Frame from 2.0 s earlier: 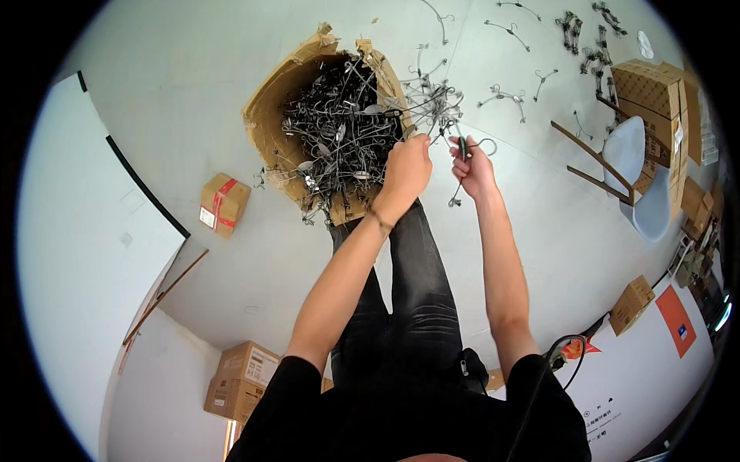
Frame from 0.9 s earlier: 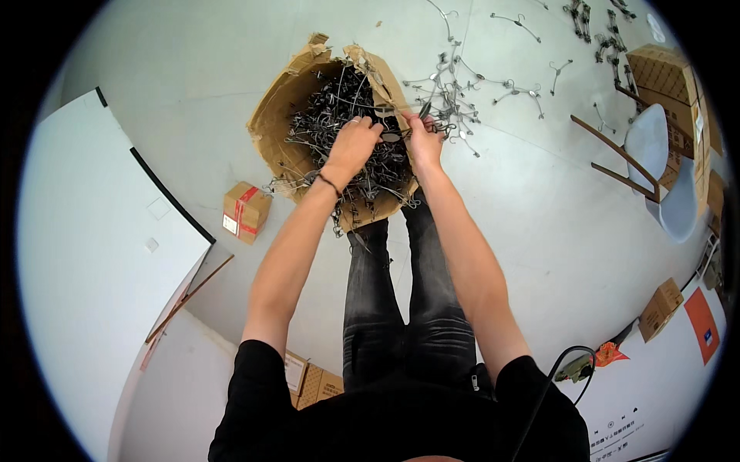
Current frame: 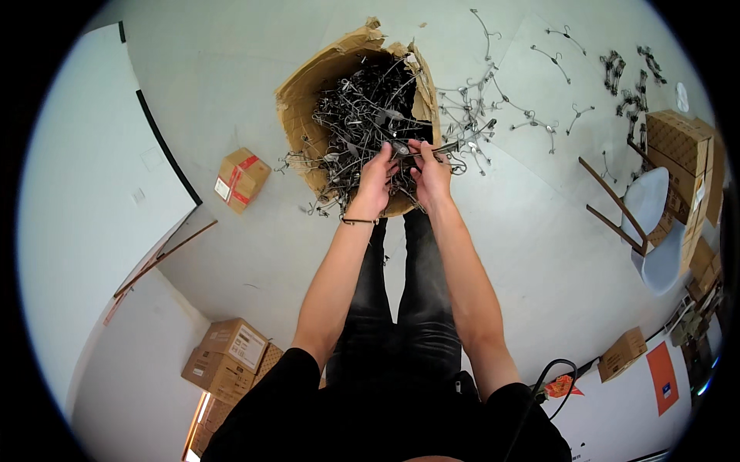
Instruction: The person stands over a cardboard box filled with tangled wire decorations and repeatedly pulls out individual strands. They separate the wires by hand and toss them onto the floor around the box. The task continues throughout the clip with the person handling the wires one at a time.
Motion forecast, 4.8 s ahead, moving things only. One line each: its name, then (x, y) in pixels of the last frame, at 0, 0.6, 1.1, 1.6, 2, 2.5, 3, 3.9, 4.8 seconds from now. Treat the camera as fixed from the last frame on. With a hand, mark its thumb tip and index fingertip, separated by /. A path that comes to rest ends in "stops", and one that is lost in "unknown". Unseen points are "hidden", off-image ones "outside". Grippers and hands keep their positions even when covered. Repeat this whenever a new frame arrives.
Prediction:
metal clip hanger with oval plate: (402, 148) (481, 149) hidden hidden hidden hidden hidden hidden hidden
metal clip hanger with oval plate: hidden hidden hidden hidden hidden (379, 120) (386, 129) (381, 200) (414, 140)
tangled clump of wire hangers: (361, 144) (361, 144) (361, 144) (368, 146) (359, 140) (351, 143) (350, 152) (339, 165) (351, 153)
left hand: (382, 147)/(396, 151) (453, 155)/(466, 158) (371, 122)/(372, 108) (353, 155)/(355, 157) (346, 154)/(346, 158) (327, 87)/(328, 84) (319, 207)/(321, 203) (359, 228)/(360, 228) (362, 229)/(363, 232)
right hand: (425, 143)/(423, 144) (499, 149)/(488, 150) (439, 151)/(444, 141) (391, 166)/(402, 160) (384, 159)/(392, 150) (368, 140)/(381, 142) (368, 161)/(380, 171) (388, 170)/(399, 197) (434, 114)/(438, 129)

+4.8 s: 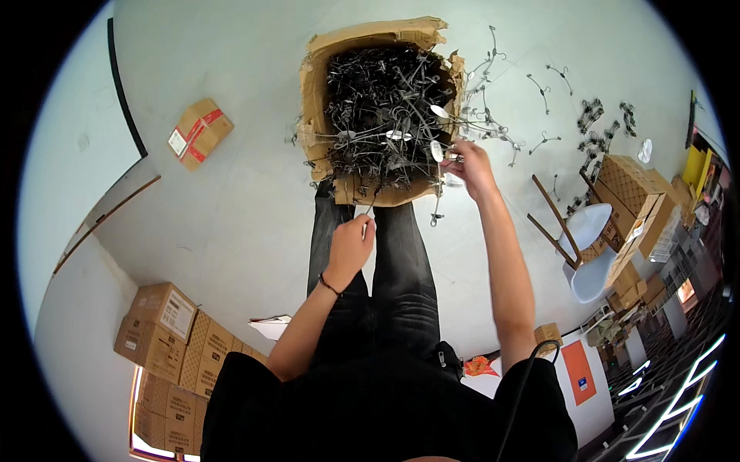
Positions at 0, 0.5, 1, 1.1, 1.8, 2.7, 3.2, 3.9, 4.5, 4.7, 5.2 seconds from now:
metal clip hanger with oval plate: (439, 112) (439, 112) (442, 126) (449, 129) hidden hidden hidden hidden hidden hidden hidden
dark clip hanger: hidden hidden hidden hidden hidden (414, 139) (408, 154) (409, 124) (415, 151) hidden hidden
tangled clump of wire hangers: (379, 150) (380, 143) (379, 148) (386, 148) (389, 148) (405, 135) (405, 133) (397, 139) (401, 128) (400, 131) (394, 128)
left hand: (374, 225)/(371, 227) (379, 223)/(377, 222) (371, 223)/(369, 223) (368, 221)/(367, 221) (373, 207)/(372, 205) (408, 107)/(388, 111) (403, 124)/(385, 127) (396, 108)/(390, 111) (397, 126)/(381, 135) (397, 115)/(382, 123) (399, 137)/(385, 142)
right hand: (464, 136)/(460, 149) (517, 134)/(533, 124) (460, 139)/(461, 151) (466, 143)/(461, 157) (436, 158)/(432, 177) (423, 152)/(420, 160) (416, 165)/(414, 172) (419, 145)/(414, 149) (438, 165)/(430, 155) (476, 124)/(474, 116) (450, 80)/(450, 82)

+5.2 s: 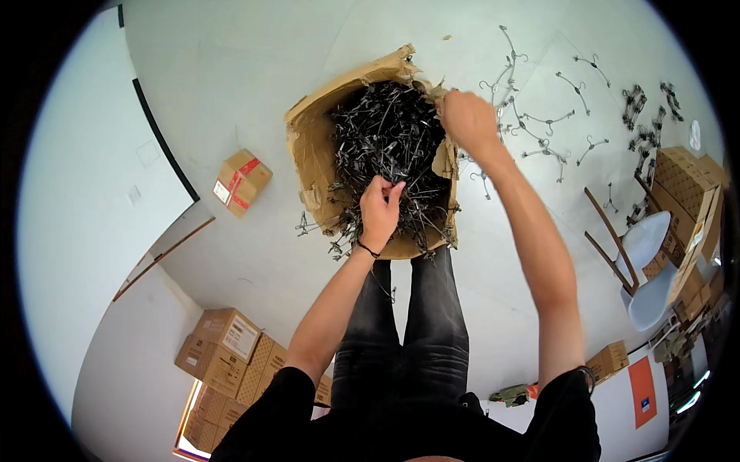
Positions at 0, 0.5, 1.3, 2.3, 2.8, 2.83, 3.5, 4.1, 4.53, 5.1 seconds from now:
small bunch of metal clip hangers: hidden hidden hidden (409, 233) (415, 224) (416, 222) (408, 248) (414, 248) (394, 265) (390, 299)
tangled clump of wire hangers: (391, 179) (389, 183) (393, 193) (375, 217) (370, 218) (371, 218) (372, 213) (398, 201) (392, 203) (367, 229)
left hand: (402, 185)/(389, 192) (403, 189)/(389, 194) (393, 169)/(381, 176) (311, 266)/(327, 264) (338, 296)/(341, 288) (347, 296)/(347, 288) (334, 235)/(336, 221) (383, 227)/(372, 220) (379, 242)/(370, 237) (358, 271)/(348, 264)
right hand: (449, 110)/(452, 112) (493, 139)/(498, 143) (411, 215)/(420, 215) (420, 227)/(420, 232) (426, 229)/(415, 232) (417, 237)/(405, 240) (403, 261)/(409, 281) (404, 268)/(404, 283) (386, 286)/(393, 306) (375, 318)/(379, 340)

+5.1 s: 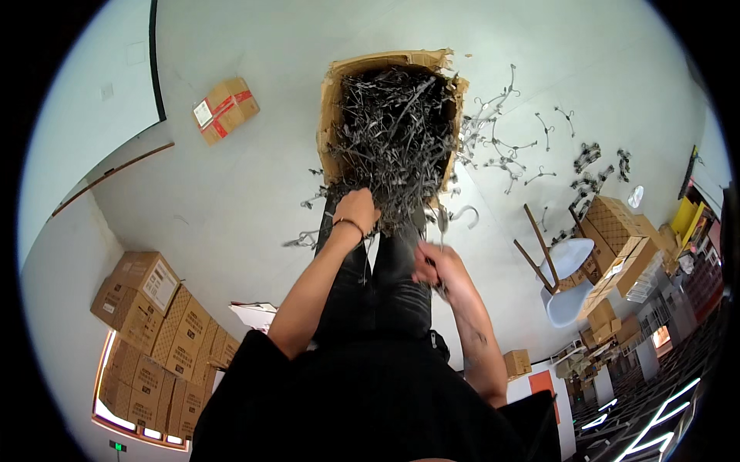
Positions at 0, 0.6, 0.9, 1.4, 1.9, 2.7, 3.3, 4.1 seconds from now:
small bunch of metal clip hangers: (437, 218) (440, 227) (446, 227) (428, 223) (434, 240) (439, 218) (415, 187) hidden
tangled clump of wire hangers: (391, 173) (396, 175) (396, 179) (394, 178) (394, 189) (401, 177) (404, 166) (400, 159)
left hand: (374, 206)/(363, 199) (372, 203)/(369, 201) (375, 206)/(366, 201) (358, 194)/(354, 192) (363, 208)/(360, 209) (364, 186)/(360, 185) (369, 167)/(366, 166) (366, 176)/(364, 175)
right hand: (419, 234)/(421, 251) (425, 242)/(427, 258) (432, 243)/(435, 260) (418, 235)/(418, 250) (422, 254)/(423, 269) (427, 235)/(425, 252) (415, 192)/(407, 201) (442, 195)/(437, 196)

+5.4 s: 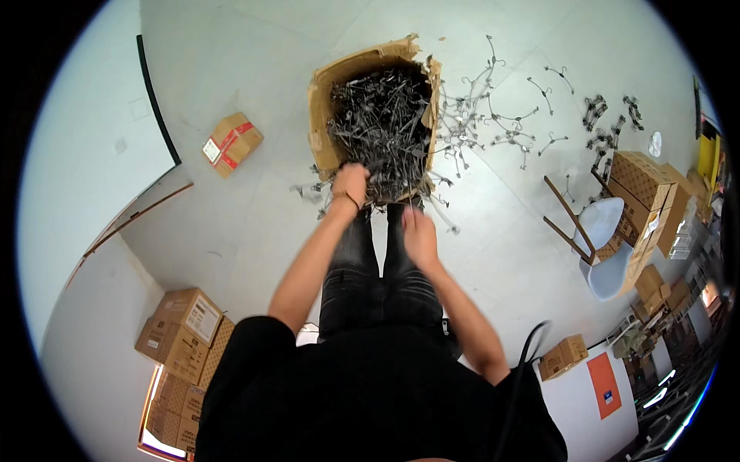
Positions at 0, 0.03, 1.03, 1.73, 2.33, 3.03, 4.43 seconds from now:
tangled clump of wire hangers: (384, 156) (380, 154) (394, 154) (394, 154) (394, 154) (402, 148) (387, 162)
metal clip hanger with oval plate: hidden hidden (452, 158) (468, 165) (480, 151) (470, 155) hidden
metal clip hanger with oval plate: hidden hidden (405, 200) (443, 204) hidden hidden hidden
left hand: (368, 175)/(364, 179) (360, 168)/(358, 173) (403, 220)/(400, 222) (443, 222)/(443, 229) (478, 251)/(483, 250) (386, 171)/(373, 186) (349, 198)/(350, 192)
right hand: (420, 202)/(416, 217) (425, 214)/(420, 231) (458, 186)/(453, 200) (475, 189)/(470, 201) (531, 180)/(518, 178) (373, 191)/(368, 204) (392, 212)/(393, 215)

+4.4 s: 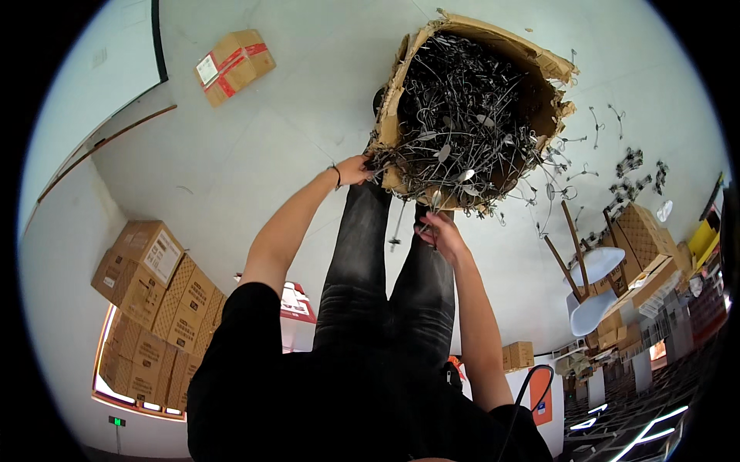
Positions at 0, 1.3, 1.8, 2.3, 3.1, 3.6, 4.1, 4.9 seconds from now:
tangled clump of wire hangers: (445, 150) (491, 168) (477, 165) stops
metal clip hanger with oval plate: hidden (539, 235) (517, 226) (519, 245) (546, 331) (547, 284) (556, 315) (568, 315)
metal clip hanger with oval plate: hidden (426, 200) (406, 196) (411, 232) (372, 383) (432, 366) outside outside
left hand: (377, 173)/(379, 163) (415, 219)/(418, 220) (403, 222)/(405, 221) (408, 264)/(415, 262) (369, 397)/(378, 392) (407, 386)/(411, 378) outside outside
right hand: (431, 211)/(427, 212) (524, 257)/(510, 262) (515, 248)/(504, 256) (516, 266)/(508, 279) (539, 345)/(529, 357) (544, 292)/(540, 301) (549, 326)/(546, 334) (566, 323)/(552, 330)

